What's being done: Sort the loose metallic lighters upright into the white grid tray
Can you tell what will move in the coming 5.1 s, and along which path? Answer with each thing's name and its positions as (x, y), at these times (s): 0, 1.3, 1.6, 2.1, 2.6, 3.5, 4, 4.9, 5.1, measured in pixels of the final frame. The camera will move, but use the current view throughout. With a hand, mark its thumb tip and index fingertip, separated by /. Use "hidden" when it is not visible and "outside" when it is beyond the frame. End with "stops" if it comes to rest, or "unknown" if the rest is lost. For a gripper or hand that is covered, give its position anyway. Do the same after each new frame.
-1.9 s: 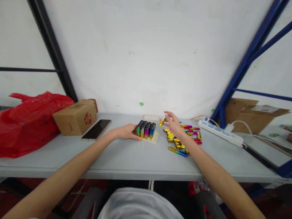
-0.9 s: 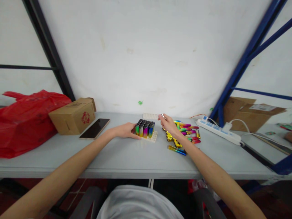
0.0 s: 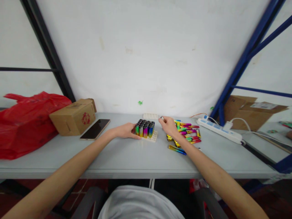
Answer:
silver and gold lighter: (162, 119) (150, 133) stops
green and gold lighter: hidden hidden hidden hidden (172, 122) (163, 120) (167, 117) (162, 121) (163, 119)
right hand: (158, 118)/(164, 125) (148, 132)/(150, 131) (148, 132)/(151, 129) (172, 121)/(173, 120) (175, 124)/(171, 119) (163, 113)/(161, 119) (161, 115)/(167, 123) (158, 120)/(163, 127) (157, 118)/(160, 123)

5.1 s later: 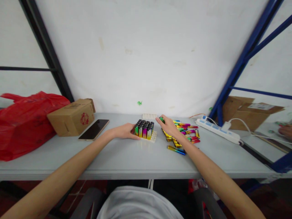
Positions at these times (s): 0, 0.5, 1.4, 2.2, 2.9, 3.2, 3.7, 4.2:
green and gold lighter: (162, 120) (158, 125) (156, 128) stops
right hand: (157, 119)/(160, 123) (155, 122)/(159, 127) (165, 123)/(164, 124) (162, 120)/(162, 117) (162, 115)/(159, 116) (160, 115)/(164, 123) (159, 120)/(162, 126) (158, 120)/(162, 126)

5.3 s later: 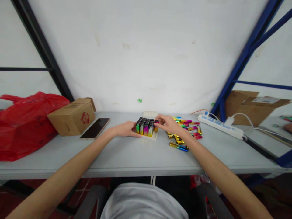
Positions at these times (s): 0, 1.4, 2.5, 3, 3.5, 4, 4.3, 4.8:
red and gold lighter: hidden (167, 121) (167, 116) (165, 118) (165, 117) (160, 126) (156, 128) (156, 128)
right hand: (155, 124)/(155, 122) (167, 122)/(168, 122) (161, 116)/(166, 121) (159, 116)/(166, 122) (159, 116)/(162, 120) (155, 119)/(158, 123) (154, 124)/(157, 123) (154, 127)/(159, 125)

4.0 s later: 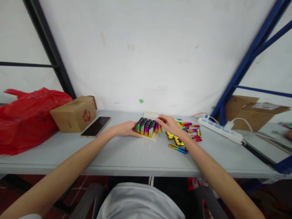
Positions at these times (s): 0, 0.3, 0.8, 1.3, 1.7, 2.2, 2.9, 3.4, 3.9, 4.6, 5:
purple and gold lighter: hidden hidden hidden hidden (167, 124) (167, 115) (166, 118) (165, 118) (167, 116) (156, 131) (156, 132)
right hand: (156, 120)/(159, 124) (154, 125)/(158, 124) (154, 128)/(159, 126) (174, 131)/(169, 128) (167, 125)/(166, 125) (164, 114)/(164, 116) (160, 116)/(166, 124) (159, 116)/(165, 123) (161, 115)/(162, 119) (154, 129)/(155, 126) (157, 125)/(156, 121)

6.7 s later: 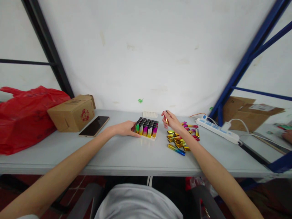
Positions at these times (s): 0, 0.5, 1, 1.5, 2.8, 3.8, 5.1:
white grid tray filled with lighters: (146, 131) (146, 131) (146, 131) (146, 131) (146, 131) (147, 131) (149, 124)
empty white grid tray: (150, 114) (150, 114) (150, 114) (150, 114) (150, 114) (150, 115) (164, 108)
silver and gold lighter: (150, 132) (150, 132) (150, 132) (150, 132) (150, 132) (150, 132) (153, 124)
red and gold lighter: (166, 119) (166, 119) (165, 119) (164, 116) (154, 133) (154, 132) (158, 124)
left hand: (141, 137)/(140, 132) (141, 137)/(141, 132) (141, 137)/(142, 132) (141, 137)/(141, 133) (140, 137)/(139, 132) (140, 137)/(138, 132) (145, 130)/(138, 125)
right hand: (163, 112)/(162, 116) (164, 113)/(167, 121) (162, 114)/(165, 122) (163, 110)/(160, 118) (156, 122)/(156, 122) (156, 124)/(154, 118) (168, 114)/(168, 113)

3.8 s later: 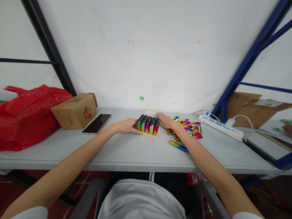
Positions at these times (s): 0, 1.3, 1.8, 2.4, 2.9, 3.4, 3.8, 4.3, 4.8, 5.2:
white grid tray filled with lighters: (148, 128) (151, 121) (154, 110) (154, 114) stops
empty white grid tray: (151, 113) (166, 105) (153, 117) (153, 127) (153, 127) (153, 131) (157, 132) stops
silver and gold lighter: (151, 129) (155, 121) (158, 109) (157, 113) stops
red and gold lighter: (156, 130) (160, 121) (161, 110) (161, 112) stops
blue and gold lighter: hidden hidden hidden hidden (175, 117) (173, 116) (164, 113) (166, 112) (164, 115) (164, 116)
left hand: (142, 134)/(140, 130) (147, 127)/(140, 123) (151, 117)/(147, 114) (150, 118)/(145, 115) (148, 131)/(145, 124) (144, 137)/(145, 127) (149, 138)/(149, 129) stops
right hand: (158, 122)/(155, 115) (170, 111)/(169, 110) (162, 122)/(160, 120) (168, 115)/(166, 116) (172, 119)/(175, 115) (169, 118)/(170, 113) (162, 115)/(163, 107) (161, 110)/(162, 115) (159, 114)/(163, 120) (159, 114)/(163, 120)

